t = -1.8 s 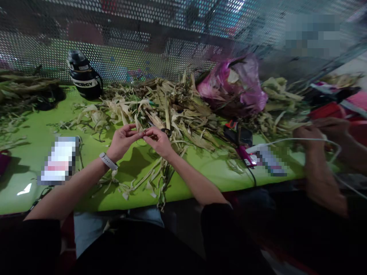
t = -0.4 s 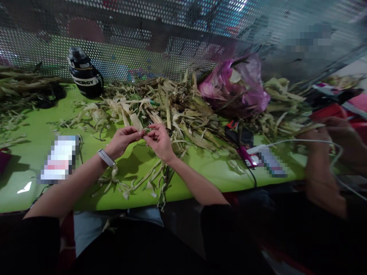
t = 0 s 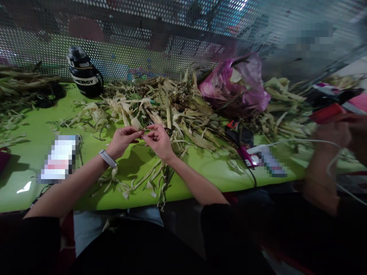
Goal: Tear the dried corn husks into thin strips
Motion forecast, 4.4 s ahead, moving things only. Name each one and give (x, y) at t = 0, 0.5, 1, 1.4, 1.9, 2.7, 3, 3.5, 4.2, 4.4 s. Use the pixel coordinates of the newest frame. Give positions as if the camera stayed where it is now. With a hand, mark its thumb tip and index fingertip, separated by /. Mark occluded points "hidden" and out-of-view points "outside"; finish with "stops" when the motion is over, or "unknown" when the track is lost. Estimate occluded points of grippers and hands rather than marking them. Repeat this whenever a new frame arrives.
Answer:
small pale corn husk strip: (140, 131) (138, 132) (137, 134) (135, 138) (135, 139) (136, 141) (136, 139) stops
left hand: (145, 133)/(141, 135) (144, 136)/(137, 138) (142, 140)/(137, 141) (139, 145)/(136, 145) (140, 147)/(137, 148) (142, 148)/(141, 148) (143, 148)/(140, 146) (141, 149)/(138, 148) (141, 147)/(140, 146) (140, 147)/(141, 145)
right hand: (142, 137)/(148, 130) (143, 143)/(142, 139) (141, 146)/(139, 145) (139, 152)/(136, 150) (140, 153)/(136, 152) (141, 153)/(140, 153) (143, 149)/(143, 149) (142, 149)/(142, 149) (142, 146)/(143, 146) (142, 146)/(143, 147)

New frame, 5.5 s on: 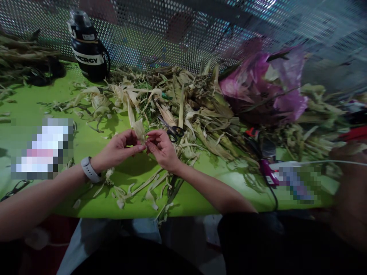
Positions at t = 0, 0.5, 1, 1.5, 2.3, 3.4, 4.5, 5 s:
right hand: (147, 143)/(147, 136) (147, 143)/(147, 135) (146, 143)/(148, 136) (147, 143)/(147, 138) (150, 149)/(143, 148) (148, 145)/(148, 137) (148, 148)/(144, 144) (151, 147)/(146, 146)

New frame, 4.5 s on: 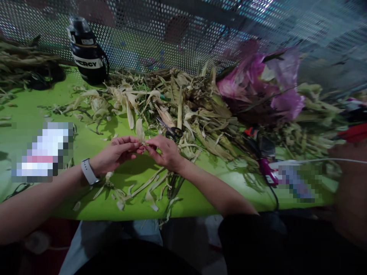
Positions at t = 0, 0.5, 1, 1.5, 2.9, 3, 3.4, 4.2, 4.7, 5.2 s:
left hand: (138, 146)/(139, 144) (139, 148)/(140, 146) (138, 147)/(140, 146) (139, 147)/(139, 147) (139, 144)/(139, 147) (139, 145)/(139, 148) (141, 145)/(139, 145) (140, 148)/(139, 146) (145, 149)/(144, 152) (141, 144)/(139, 150)

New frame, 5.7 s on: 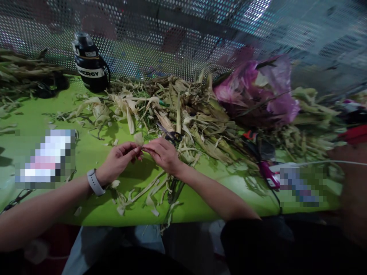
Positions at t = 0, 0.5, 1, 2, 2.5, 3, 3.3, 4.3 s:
small pale corn husk strip: (139, 141) (140, 144) (143, 145) (143, 145) (143, 146) stops
right hand: (146, 151)/(142, 148) (151, 151)/(143, 151) (146, 150)/(148, 149) (146, 153)/(143, 151) (146, 151)/(148, 152) (146, 149)/(149, 148) (146, 150)/(149, 150) (148, 152)/(143, 150)

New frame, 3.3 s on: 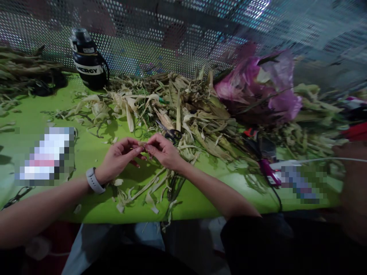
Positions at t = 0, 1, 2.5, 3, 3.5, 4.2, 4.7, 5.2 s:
left hand: (143, 150)/(140, 148) (140, 150)/(140, 146) (138, 146)/(141, 145) (141, 149)/(143, 149) (141, 150)/(140, 156) (141, 147)/(140, 147) (133, 134)/(133, 136) (113, 179)/(117, 178)

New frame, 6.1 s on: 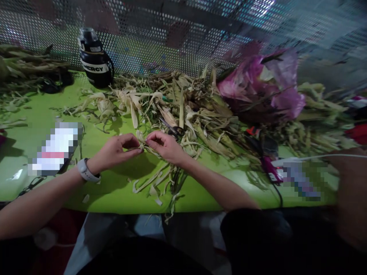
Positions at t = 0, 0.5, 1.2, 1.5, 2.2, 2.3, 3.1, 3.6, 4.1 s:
knotted corn husk piece with leafy ends: (143, 144) (139, 141) (139, 141) (139, 141) (139, 148) (139, 152) (142, 146) stops
left hand: (142, 151)/(139, 148) (140, 141)/(142, 141) (136, 142)/(140, 143) (139, 142)/(141, 140) (140, 147)/(138, 149) (142, 150)/(140, 150) (144, 146)/(144, 150) (142, 147)/(144, 149) (142, 152)/(144, 150)
right hand: (145, 141)/(147, 143) (149, 140)/(151, 142) (149, 140)/(151, 143) (148, 143)/(150, 145) (148, 147)/(149, 149) (148, 148)/(149, 150) (150, 146)/(145, 148) (150, 150)/(144, 154) (146, 149)/(147, 148)

